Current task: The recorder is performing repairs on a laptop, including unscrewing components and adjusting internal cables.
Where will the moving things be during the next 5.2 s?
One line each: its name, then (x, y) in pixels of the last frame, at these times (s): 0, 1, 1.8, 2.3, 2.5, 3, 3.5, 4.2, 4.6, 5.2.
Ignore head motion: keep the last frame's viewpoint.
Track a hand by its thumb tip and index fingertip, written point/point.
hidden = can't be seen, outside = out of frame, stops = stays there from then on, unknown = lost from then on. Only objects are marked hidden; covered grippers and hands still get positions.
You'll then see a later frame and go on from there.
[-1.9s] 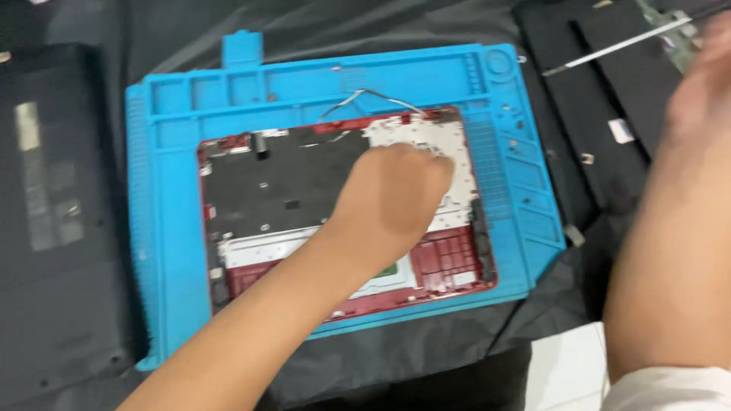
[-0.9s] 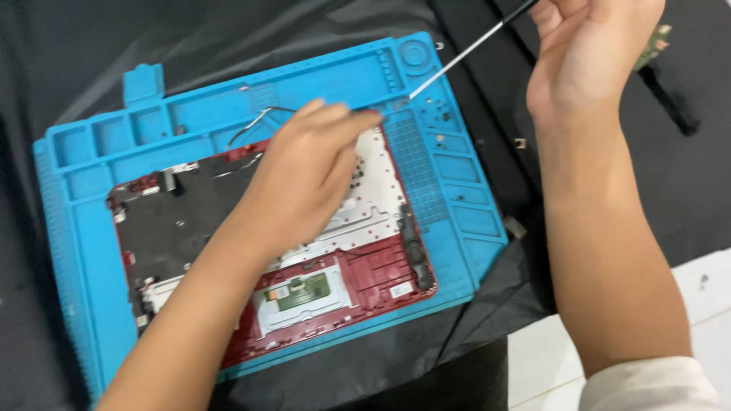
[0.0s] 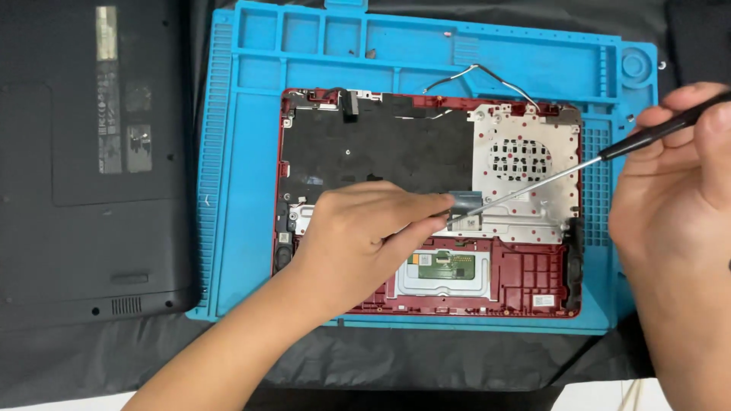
long screwdriver with black and blue handle: (601, 158) (578, 208) (588, 205) (620, 201) (599, 206) (580, 220) (580, 220) (577, 218) (583, 213) (611, 204)
left hand: (438, 224)/(444, 202) (431, 218)/(423, 209) (431, 216)/(422, 206) (424, 217)/(415, 209) (421, 224)/(412, 220) (404, 241)/(404, 239) (415, 234)/(409, 235) (410, 237)/(405, 240) stops
right hand: (693, 132)/(704, 108) (667, 182)/(634, 199) (678, 189)/(642, 192) (703, 183)/(660, 192) (697, 185)/(651, 196) (654, 214)/(627, 208) (626, 204)/(618, 211) (652, 203)/(621, 206) (646, 196)/(622, 206) (697, 184)/(656, 193)

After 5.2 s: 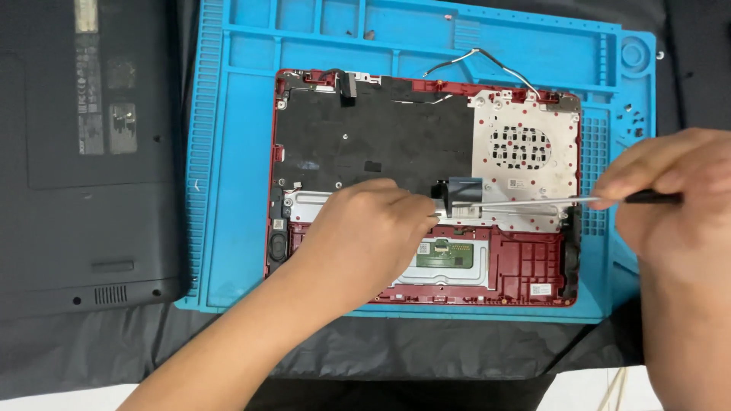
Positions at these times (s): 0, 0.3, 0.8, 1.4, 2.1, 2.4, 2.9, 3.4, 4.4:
long screwdriver with black and blue handle: (619, 199) (589, 207) (587, 204) (575, 209) (587, 208) (578, 210) (595, 205) (598, 207) (588, 218)
right hand: (710, 180)/(666, 188) (668, 191)/(633, 198) (657, 185)/(630, 196) (648, 191)/(618, 201) (657, 185)/(626, 195) (652, 189)/(621, 201) (662, 189)/(631, 197) (663, 194)/(630, 203) (652, 201)/(625, 206)

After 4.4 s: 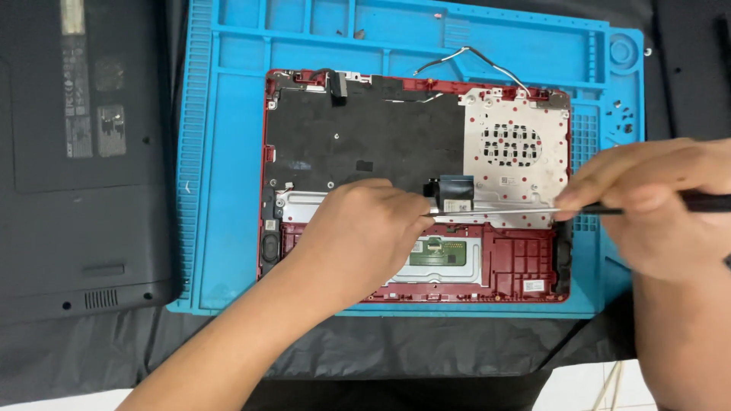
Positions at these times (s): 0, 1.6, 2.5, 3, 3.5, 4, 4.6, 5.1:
long screwdriver with black and blue handle: (580, 210) (623, 125) (575, 207) (548, 205) (509, 213) (509, 216) (559, 227) (520, 194)
left hand: (424, 227)/(415, 224) (267, 110)/(255, 105) (427, 207)/(415, 176) (413, 195)/(407, 171) (414, 195)/(413, 169) (417, 199)/(429, 171) (526, 230)/(550, 221) (524, 209)/(531, 191)
right hand: (641, 192)/(615, 198) (629, 135)/(604, 151) (668, 197)/(630, 190) (611, 187)/(602, 185) (609, 203)/(634, 157) (604, 197)/(605, 181) (600, 224)/(597, 226) (584, 181)/(577, 132)

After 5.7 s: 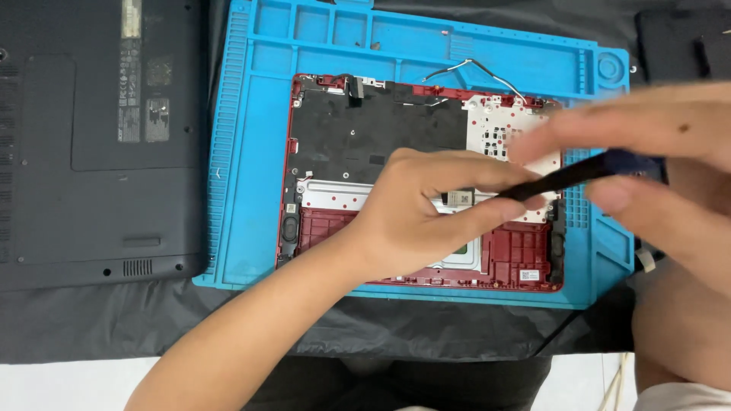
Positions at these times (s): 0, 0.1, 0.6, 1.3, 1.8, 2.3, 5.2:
long screwdriver with black and blue handle: (505, 194) (495, 195) (498, 198) (504, 192) (495, 190) (494, 200) (456, 26)
left hand: (515, 210)/(531, 178) (512, 212)/(513, 178) (514, 219)/(530, 187) (515, 215)/(526, 185) (511, 211)/(514, 181) (510, 222)/(508, 191) (400, 307)/(410, 274)
right hand: (574, 192)/(548, 134) (582, 200)/(556, 155) (576, 188)/(573, 117) (572, 186)/(569, 114) (553, 179)/(543, 133) (568, 177)/(542, 120) (730, 94)/(727, 89)

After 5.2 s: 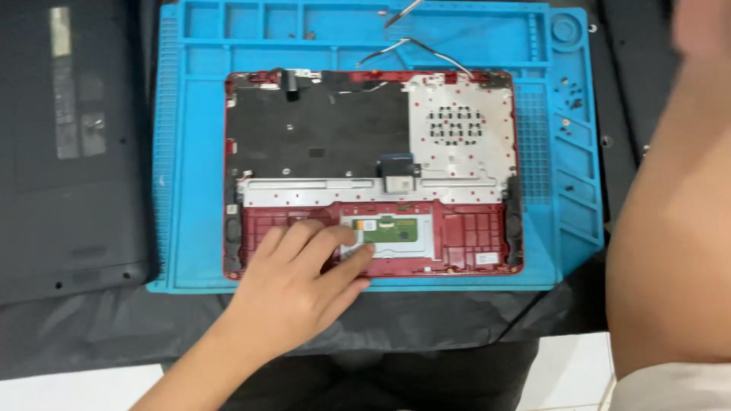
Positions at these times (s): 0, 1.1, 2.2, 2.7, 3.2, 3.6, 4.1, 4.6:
long screwdriver with black and blue handle: (418, 3) (443, 155) stops
left hand: (362, 284)/(368, 252) (296, 296)/(239, 240) (274, 274)/(238, 240) (252, 247)/(233, 225) (260, 249)/(230, 218) (254, 268)/(236, 221) (232, 273)/(232, 221) (233, 277)/(236, 224)
right hand: (706, 35)/(701, 30) (502, 255)/(541, 211) (501, 277)/(519, 237) (256, 192)/(236, 172) (260, 184)/(253, 180) (264, 195)/(235, 182) (264, 188)/(243, 175) (260, 186)/(258, 181)

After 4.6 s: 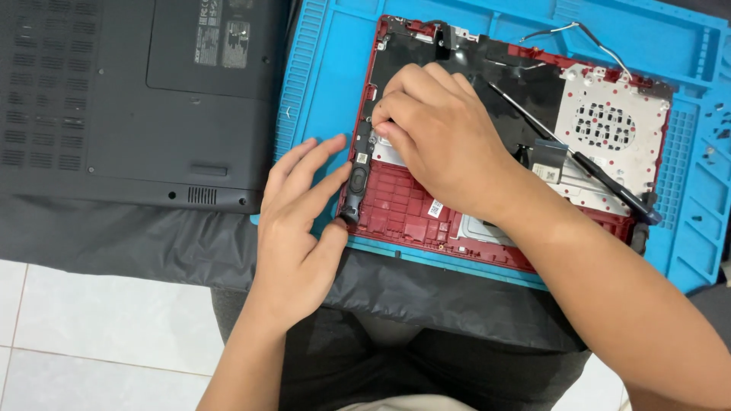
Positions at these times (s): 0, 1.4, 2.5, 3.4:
left hand: (331, 226)/(349, 170) (386, 152)/(371, 105) (368, 137)/(368, 106) (372, 134)/(366, 122)
right hand: (381, 133)/(384, 127) (606, 101)/(619, 84) (603, 99)/(613, 86) (594, 105)/(609, 90)

